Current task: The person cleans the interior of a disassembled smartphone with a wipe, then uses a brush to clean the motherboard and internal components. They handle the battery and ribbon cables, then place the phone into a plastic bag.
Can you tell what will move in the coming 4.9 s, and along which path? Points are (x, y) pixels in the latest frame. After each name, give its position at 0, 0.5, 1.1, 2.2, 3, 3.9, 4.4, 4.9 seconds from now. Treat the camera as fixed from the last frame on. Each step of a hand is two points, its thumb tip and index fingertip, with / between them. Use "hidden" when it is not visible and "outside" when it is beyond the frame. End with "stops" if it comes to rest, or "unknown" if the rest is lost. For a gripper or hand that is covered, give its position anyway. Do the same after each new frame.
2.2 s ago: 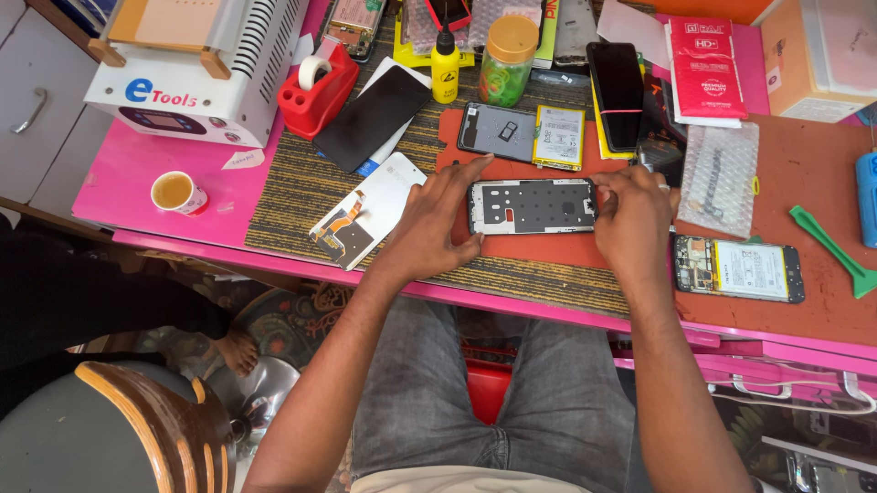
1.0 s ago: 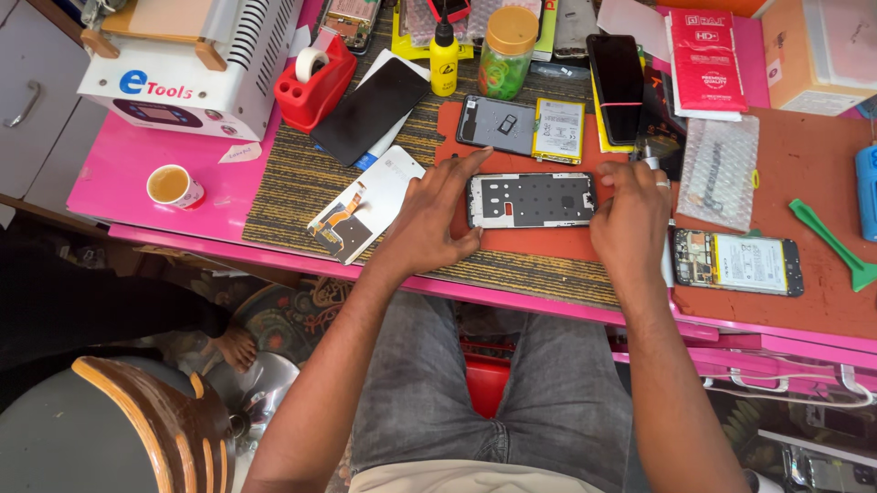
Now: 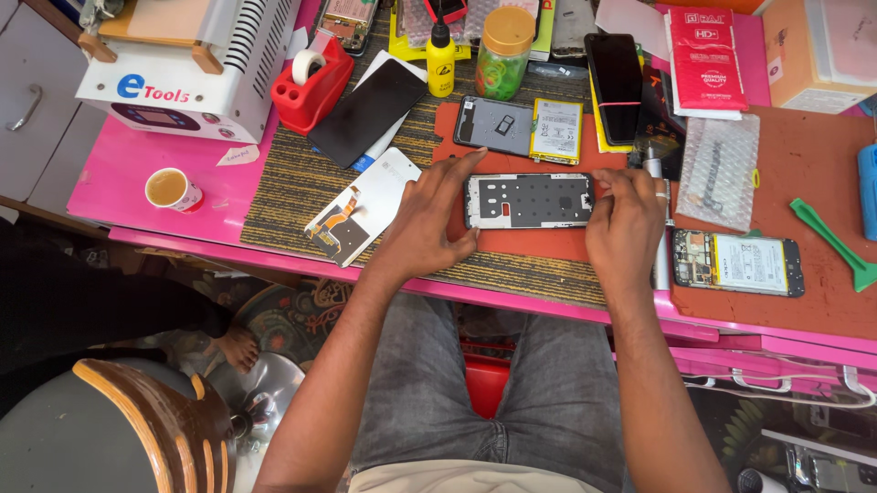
disassembled smartphone chassis: (530, 200) (532, 196) (537, 184) (530, 201) (521, 195) (530, 107) (565, 169) (549, 174)
left hand: (475, 238)/(476, 149) (472, 232)/(467, 143) (474, 192)/(464, 162) (476, 236)/(479, 162) (452, 179)/(453, 172) (435, 205)/(440, 140) (471, 201)/(461, 162) (491, 118)/(542, 118)
right hand: (613, 197)/(599, 174) (619, 195)/(606, 173) (610, 202)/(599, 169) (615, 190)/(621, 166) (551, 204)/(574, 176) (576, 94)/(578, 76) (582, 98)/(585, 68) (612, 92)/(609, 98)

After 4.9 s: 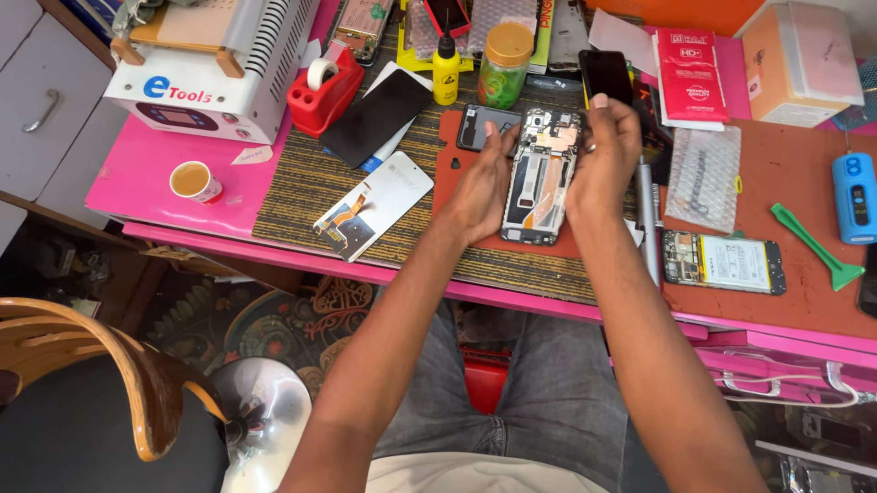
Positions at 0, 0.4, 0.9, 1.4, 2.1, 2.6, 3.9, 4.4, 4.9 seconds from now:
disassembled smartphone chassis: (543, 177) (523, 190) (511, 192) (505, 189) (501, 188) (505, 184) (495, 185) (504, 193) (509, 195)
left hand: (490, 124)/(536, 126) (474, 124)/(537, 103) (455, 128)/(526, 104) (447, 130)/(518, 103) (438, 134)/(507, 102) (440, 135)/(510, 105) (426, 134)/(495, 101) (446, 134)/(519, 113) (455, 132)/(530, 117)
right hand: (599, 102)/(597, 107) (550, 181)/(561, 169) (515, 192)/(525, 191) (508, 201)/(521, 181) (504, 204)/(518, 194) (498, 223)/(509, 217) (495, 238)/(497, 222) (502, 208)/(500, 186) (509, 207)/(492, 190)

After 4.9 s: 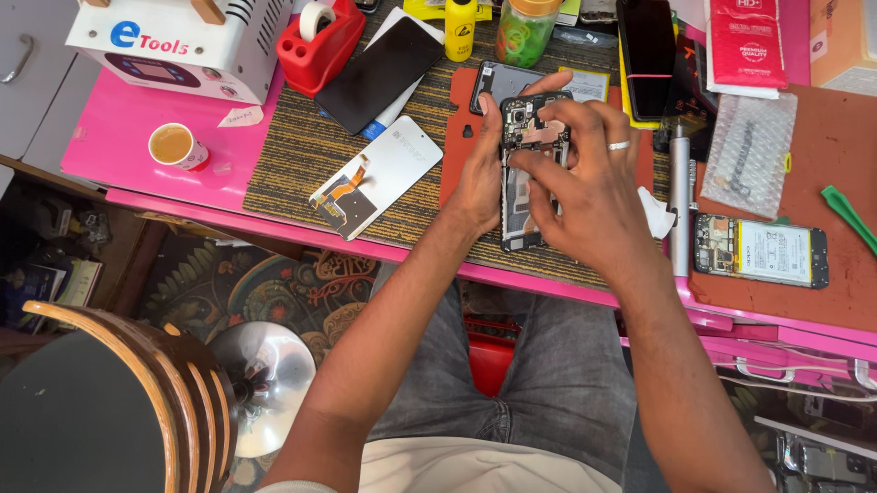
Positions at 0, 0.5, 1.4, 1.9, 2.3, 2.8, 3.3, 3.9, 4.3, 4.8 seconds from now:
disassembled smartphone chassis: (536, 170) (540, 175) (538, 161) (527, 168) (550, 151) (566, 133) stops
left hand: (476, 93)/(567, 76) (478, 93)/(568, 76) (479, 81)/(570, 70) (462, 91)/(548, 67) (493, 90)/(556, 64) (568, 139)/(568, 102) (543, 119)/(573, 108) (541, 128)/(582, 117) (541, 124)/(567, 112) (543, 128)/(568, 109)
right hand: (536, 185)/(517, 165) (527, 158)/(589, 109) (501, 211)/(601, 125) (525, 191)/(615, 125) (538, 184)/(602, 121) (591, 159)/(606, 149) (603, 154)/(603, 153) (597, 161)/(603, 152) (597, 135)/(623, 120) (586, 116)/(596, 108)

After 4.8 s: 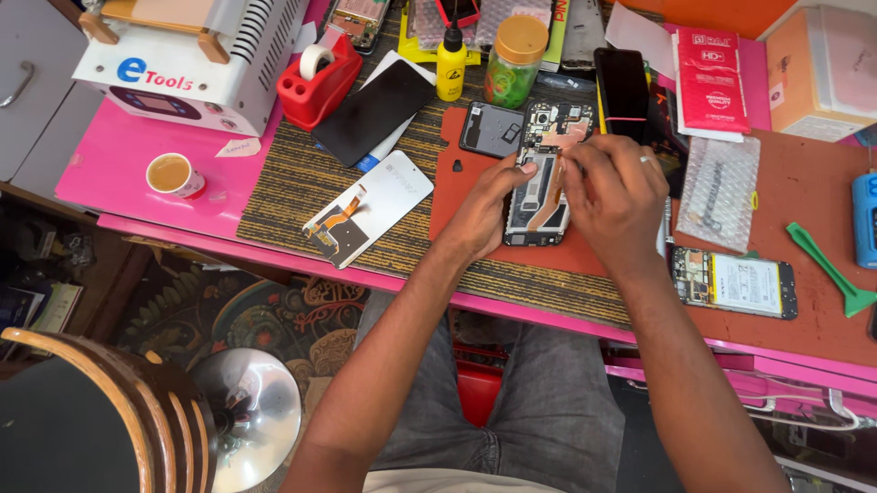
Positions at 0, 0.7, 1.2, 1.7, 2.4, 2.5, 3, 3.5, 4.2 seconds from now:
right hand: (568, 158)/(576, 152) (562, 161)/(576, 155) (566, 165)/(578, 151) (562, 163)/(576, 154) (560, 193)/(570, 176) (561, 194)/(569, 169) (562, 198)/(561, 178) stops

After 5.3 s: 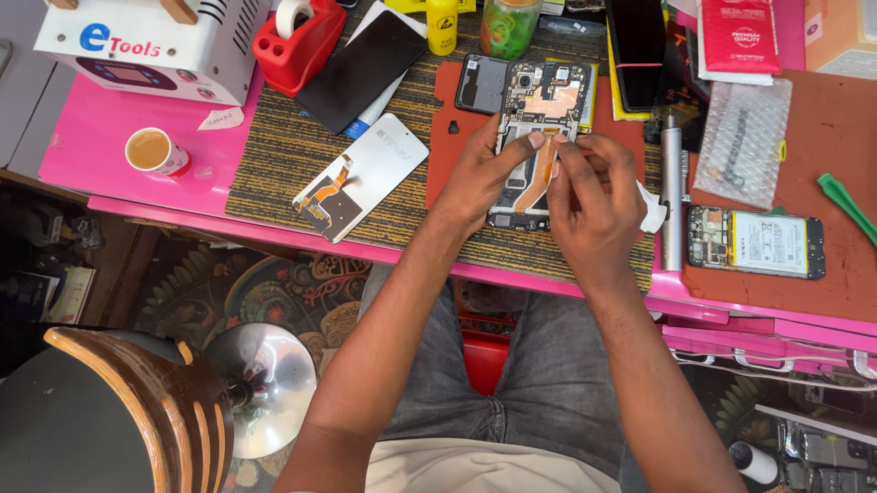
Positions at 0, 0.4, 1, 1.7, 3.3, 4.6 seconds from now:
black tweezers: hidden hidden hidden hidden (803, 163) (617, 187)
right hand: (559, 165)/(560, 139) (557, 166)/(559, 139) (563, 163)/(566, 135) (637, 168)/(653, 146) outside (569, 128)/(582, 120)

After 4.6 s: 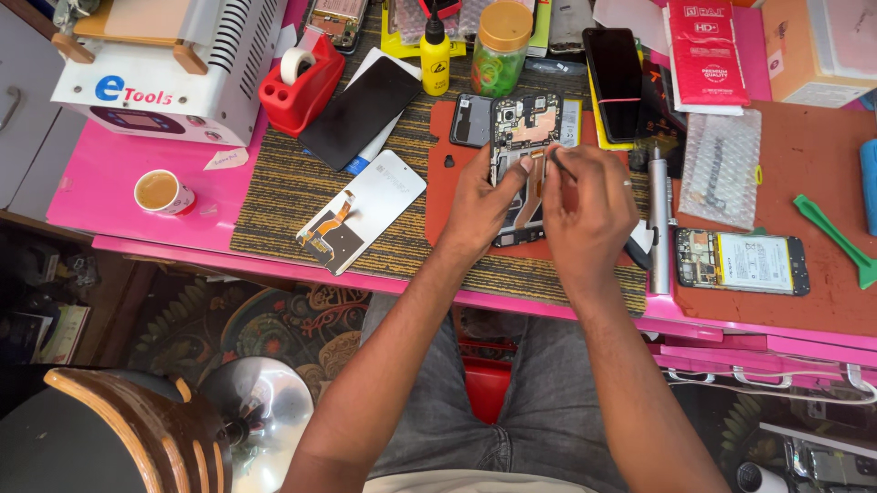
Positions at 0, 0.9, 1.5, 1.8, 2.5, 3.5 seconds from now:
black tweezers: (600, 214) (601, 216) (601, 215) (608, 215) (605, 214) (619, 200)
right hand: (554, 162)/(564, 155) (547, 168)/(560, 162) (541, 165)/(549, 154) (552, 162)/(558, 149) (547, 167)/(549, 152) (532, 163)/(531, 148)

